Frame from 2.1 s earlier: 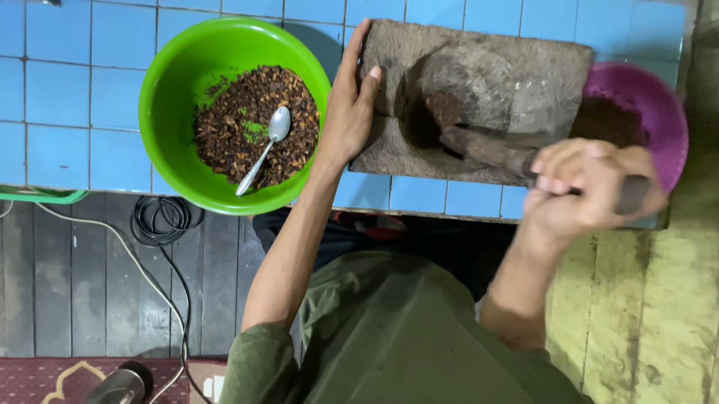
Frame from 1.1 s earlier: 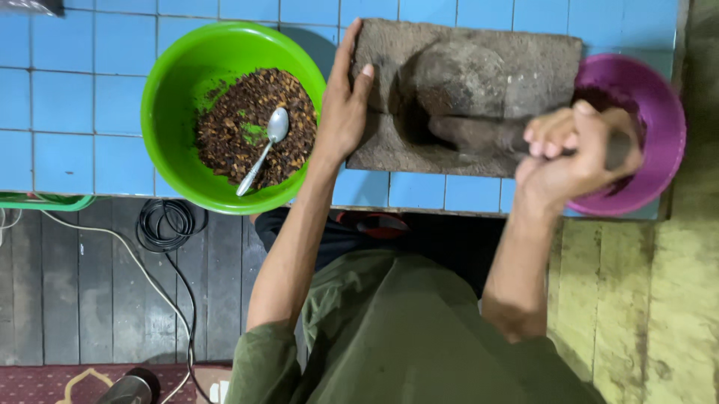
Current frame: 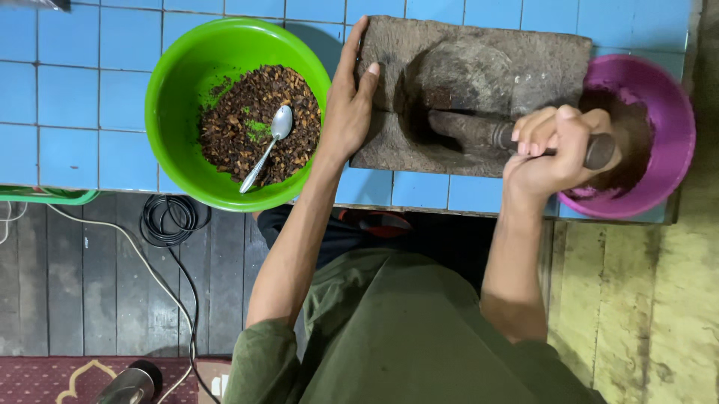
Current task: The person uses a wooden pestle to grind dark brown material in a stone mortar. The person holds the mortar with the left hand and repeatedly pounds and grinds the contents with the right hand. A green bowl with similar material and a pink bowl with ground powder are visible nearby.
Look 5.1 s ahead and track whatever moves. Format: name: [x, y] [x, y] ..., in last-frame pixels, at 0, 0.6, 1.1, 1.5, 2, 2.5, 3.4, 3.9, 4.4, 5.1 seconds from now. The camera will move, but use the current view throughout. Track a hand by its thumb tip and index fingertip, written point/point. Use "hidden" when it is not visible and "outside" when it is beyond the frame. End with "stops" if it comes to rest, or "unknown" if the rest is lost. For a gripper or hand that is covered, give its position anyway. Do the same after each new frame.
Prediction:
dark wooden pestle: [508, 136] [499, 152] [524, 163] [518, 150] [515, 138] [552, 142] [516, 137] [491, 148] [509, 168] [526, 158]
right hand: [565, 112]/[559, 147] [543, 149]/[553, 164] [592, 156]/[585, 189] [573, 140]/[558, 166] [575, 125]/[565, 155] [630, 128]/[599, 158] [578, 114]/[566, 151] [523, 147]/[541, 156] [549, 171]/[556, 190] [583, 144]/[577, 178]

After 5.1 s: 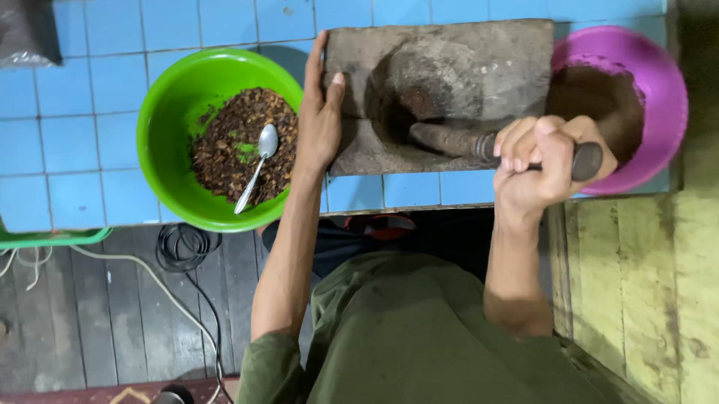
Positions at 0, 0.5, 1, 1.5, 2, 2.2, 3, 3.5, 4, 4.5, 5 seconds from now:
dark wooden pestle: [490, 147] [512, 139] [500, 143] [489, 129] [457, 143] [466, 139] [491, 149] [450, 138] [445, 142] [507, 150] [486, 151]
right hand: [542, 127]/[541, 160] [582, 109]/[575, 147] [565, 120]/[557, 148] [547, 103]/[546, 136] [480, 141]/[500, 153] [495, 130]/[505, 158] [543, 139]/[537, 161] [467, 139]/[478, 158] [461, 131]/[465, 164] [565, 127]/[560, 153] [541, 141]/[534, 160]

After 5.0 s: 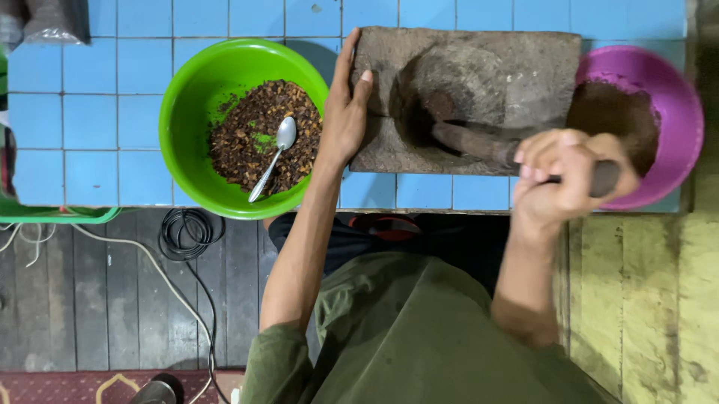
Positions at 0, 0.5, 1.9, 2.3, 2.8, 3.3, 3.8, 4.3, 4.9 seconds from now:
dark wooden pestle: [511, 154] [502, 140] [492, 159] [465, 148] [502, 147] [538, 149] [526, 150] [496, 138] [477, 150]
right hand: [567, 147]/[558, 166] [554, 126]/[545, 152] [524, 161]/[540, 174] [477, 147]/[479, 174] [541, 137]/[535, 164] [602, 138]/[584, 178] [592, 129]/[583, 167] [533, 122]/[532, 150] [491, 150]/[503, 185]

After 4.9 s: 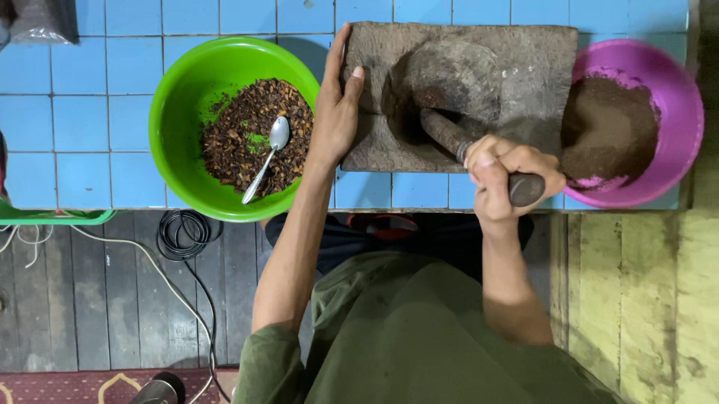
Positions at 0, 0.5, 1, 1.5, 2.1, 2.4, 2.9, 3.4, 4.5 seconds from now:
dark wooden pestle: [470, 150] [455, 148] [465, 166] [500, 160] [491, 157] [508, 138] [521, 154] [486, 159] [457, 137]
right hand: [483, 150]/[496, 186] [456, 142]/[461, 173] [485, 176]/[491, 201] [541, 155]/[545, 173] [517, 158]/[538, 170] [562, 127]/[554, 151] [575, 141]/[565, 172] [515, 158]/[527, 177] [458, 129]/[459, 156]

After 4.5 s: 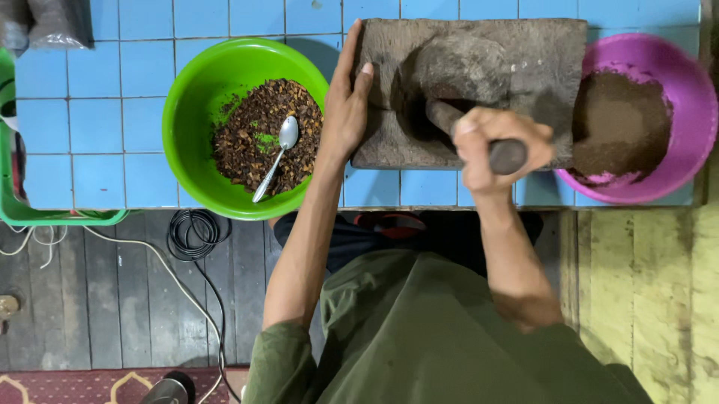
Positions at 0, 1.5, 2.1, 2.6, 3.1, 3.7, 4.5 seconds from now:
dark wooden pestle: [467, 130] [524, 138] [522, 119] [477, 145] [467, 156] [477, 163] [498, 141]
right hand: [468, 123]/[469, 150] [589, 115]/[582, 151] [590, 93]/[584, 123] [493, 143]/[501, 173] [470, 166]/[473, 195] [486, 163]/[494, 191] [539, 132]/[539, 158]

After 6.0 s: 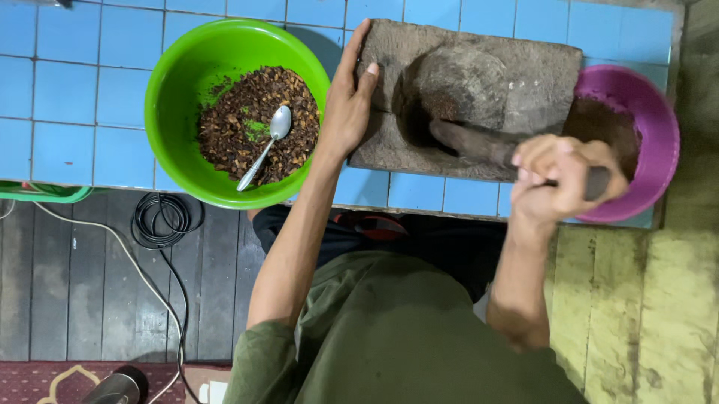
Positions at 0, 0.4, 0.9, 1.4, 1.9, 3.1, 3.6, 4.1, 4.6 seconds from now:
dark wooden pestle: [510, 155] [497, 142] [530, 141] [513, 162] [495, 157] [501, 157] [503, 141] [521, 139] [548, 141]
right hand: [559, 156]/[551, 174] [550, 129]/[541, 161] [596, 134]/[566, 167] [561, 164]/[565, 184] [523, 153]/[539, 171] [532, 157]/[539, 177] [542, 135]/[540, 161] [581, 130]/[571, 154] [617, 132]/[603, 158]

